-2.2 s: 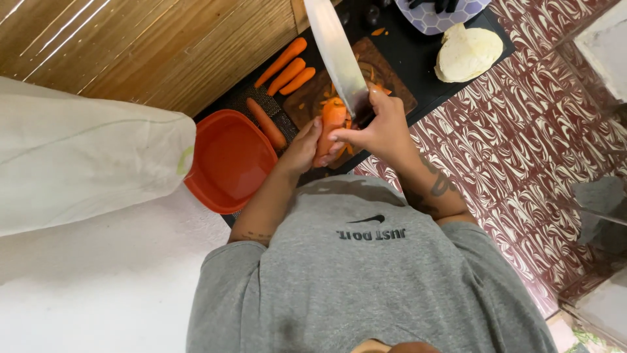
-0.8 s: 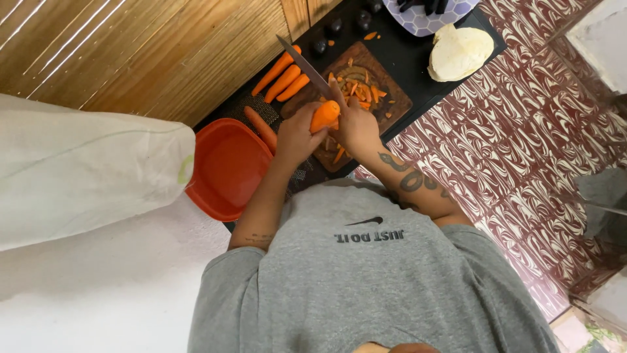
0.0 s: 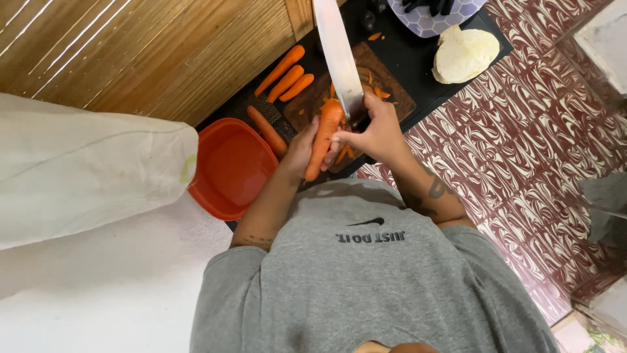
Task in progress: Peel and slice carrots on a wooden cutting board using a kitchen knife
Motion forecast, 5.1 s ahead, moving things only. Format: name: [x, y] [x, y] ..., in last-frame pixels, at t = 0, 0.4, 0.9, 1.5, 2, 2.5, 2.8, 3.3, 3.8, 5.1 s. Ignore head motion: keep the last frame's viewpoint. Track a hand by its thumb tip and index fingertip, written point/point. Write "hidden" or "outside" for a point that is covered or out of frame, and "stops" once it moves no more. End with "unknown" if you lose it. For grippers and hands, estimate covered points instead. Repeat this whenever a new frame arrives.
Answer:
large kitchen knife with black handle: [344, 73] [347, 73] [348, 76] [341, 84] [331, 88] [338, 75] [332, 79] [310, 105] [318, 80] [328, 100]
large thick carrot: [323, 138] [326, 142] [327, 147] [328, 154] [331, 150] [330, 145] [330, 149] [326, 136] [326, 134] [312, 121]
left hand: [314, 115]/[339, 141] [316, 122]/[334, 152] [319, 127]/[337, 156] [323, 134]/[338, 163] [323, 129]/[343, 155] [317, 120]/[345, 142] [317, 121]/[343, 147] [318, 113]/[338, 132] [314, 104]/[339, 125] [299, 98]/[319, 110]
right hand: [328, 136]/[355, 114] [323, 143]/[357, 114] [329, 148]/[363, 119] [329, 153]/[364, 129] [332, 147]/[366, 131] [326, 149]/[361, 116] [325, 151]/[359, 117] [322, 151]/[342, 125] [327, 146]/[344, 98] [337, 101]/[341, 134]

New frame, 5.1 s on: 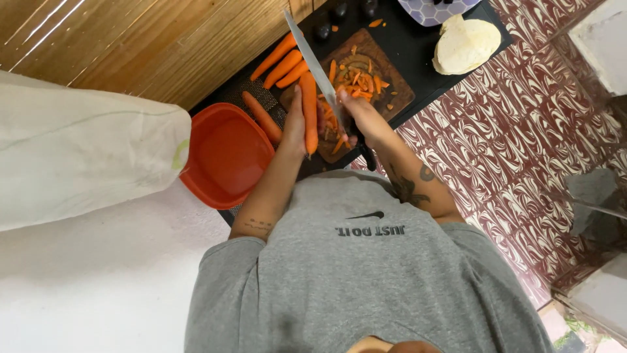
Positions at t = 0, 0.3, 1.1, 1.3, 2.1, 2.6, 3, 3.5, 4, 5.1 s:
large kitchen knife with black handle: [328, 90] [331, 95] [334, 76] [338, 80] [329, 87] [317, 97] [308, 106] [306, 107] [297, 128] [324, 106]
large thick carrot: [310, 112] [311, 114] [309, 106] [314, 107] [322, 118] [324, 111] [321, 109] [320, 107] [316, 101] [312, 109]
left hand: [297, 88]/[317, 101] [305, 88]/[322, 102] [298, 80]/[322, 97] [305, 82]/[325, 103] [326, 85]/[346, 90] [322, 91]/[341, 99] [321, 85]/[337, 90] [278, 106]/[292, 107] [269, 116]/[283, 114] [311, 72]/[326, 72]
right hand: [338, 91]/[341, 126] [343, 93]/[334, 111] [335, 114]/[339, 112] [326, 140]/[346, 114] [317, 166]/[347, 119] [313, 161]/[342, 127] [312, 157]/[338, 132] [311, 160]/[336, 130] [307, 154]/[328, 137] [334, 102]/[332, 131]

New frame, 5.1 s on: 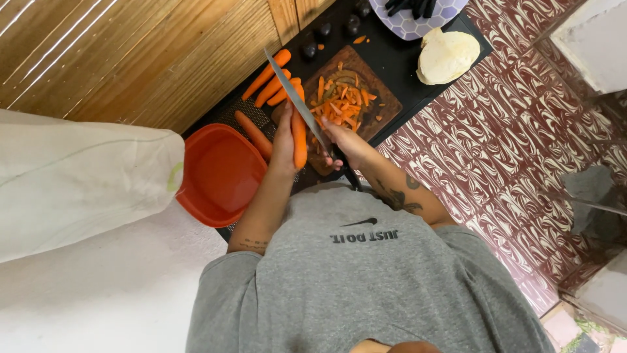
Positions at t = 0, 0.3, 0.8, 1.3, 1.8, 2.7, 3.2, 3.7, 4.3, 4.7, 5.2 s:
large kitchen knife with black handle: [312, 122] [312, 121] [317, 105] [305, 115] [293, 129] [333, 88] [333, 88] [337, 84] [341, 77] [327, 86] [321, 92]
large thick carrot: [298, 126] [297, 125] [304, 122] [307, 116] [302, 111] [286, 107] [275, 99] [291, 102] [318, 139] [320, 146] [318, 151]
left hand: [295, 91]/[310, 90] [293, 96]/[309, 93] [292, 88]/[309, 94] [292, 90]/[311, 100] [288, 90]/[312, 107] [277, 91]/[283, 92] [261, 90]/[267, 87] [283, 87]/[298, 85] [304, 119]/[335, 138] [309, 123]/[329, 156] [311, 130]/[325, 164]
right hand: [321, 117]/[321, 145] [321, 120]/[321, 142] [310, 167]/[330, 133] [306, 167]/[332, 144] [304, 163]/[321, 146] [318, 126]/[334, 107] [324, 126]/[340, 109] [327, 123]/[346, 103] [330, 142]/[361, 113] [322, 152]/[361, 113] [323, 159]/[355, 116]

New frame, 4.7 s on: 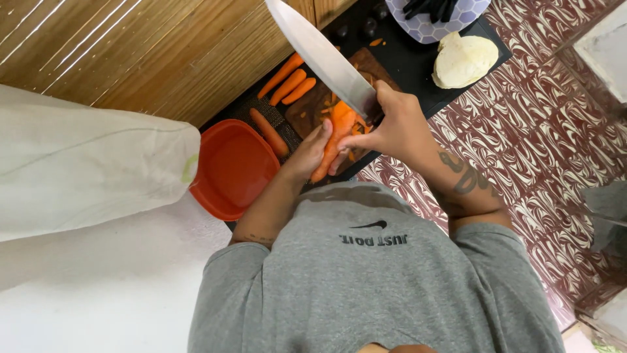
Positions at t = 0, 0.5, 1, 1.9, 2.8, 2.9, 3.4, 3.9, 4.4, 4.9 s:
large kitchen knife with black handle: [344, 79] [338, 87] [344, 77] [322, 110] [342, 73] [340, 73] [319, 114] [333, 104] [348, 106] [356, 100]
large thick carrot: [334, 140] [332, 145] [335, 139] [338, 135] [338, 134] [338, 136] [338, 127] [312, 121] [315, 121] [320, 115]
left hand: [325, 117]/[342, 151] [326, 123]/[338, 158] [325, 115]/[338, 153] [330, 113]/[346, 140] [329, 107]/[350, 132] [330, 105]/[351, 128] [330, 100]/[347, 115] [304, 94]/[318, 106] [311, 105]/[324, 110] [325, 105]/[320, 102]
right hand: [336, 146]/[377, 108] [336, 154]/[371, 111] [337, 152]/[378, 107] [338, 144]/[363, 118] [331, 142]/[370, 102] [331, 142]/[370, 100] [332, 140]/[357, 127] [344, 103]/[350, 136] [358, 95]/[346, 132] [358, 97]/[351, 119]

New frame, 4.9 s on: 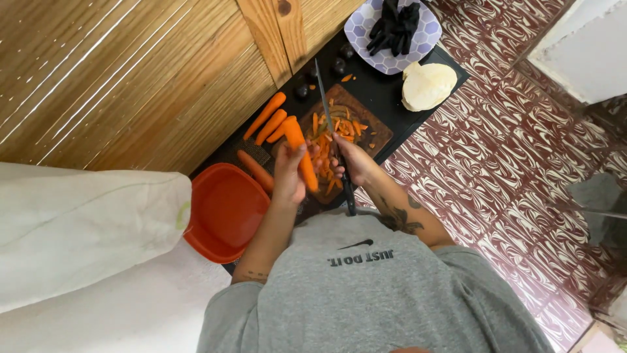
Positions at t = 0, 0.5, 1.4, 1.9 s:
large kitchen knife with black handle: [333, 135] [352, 130] [356, 133] [353, 136]
large thick carrot: [301, 153] [297, 160] [298, 163] [306, 165]
left hand: [304, 144]/[300, 141] [293, 144]/[302, 148] [288, 145]/[305, 153] [308, 153]/[315, 150]
right hand: [334, 132]/[331, 153] [353, 121]/[344, 137] [359, 119]/[349, 135] [355, 123]/[350, 136]

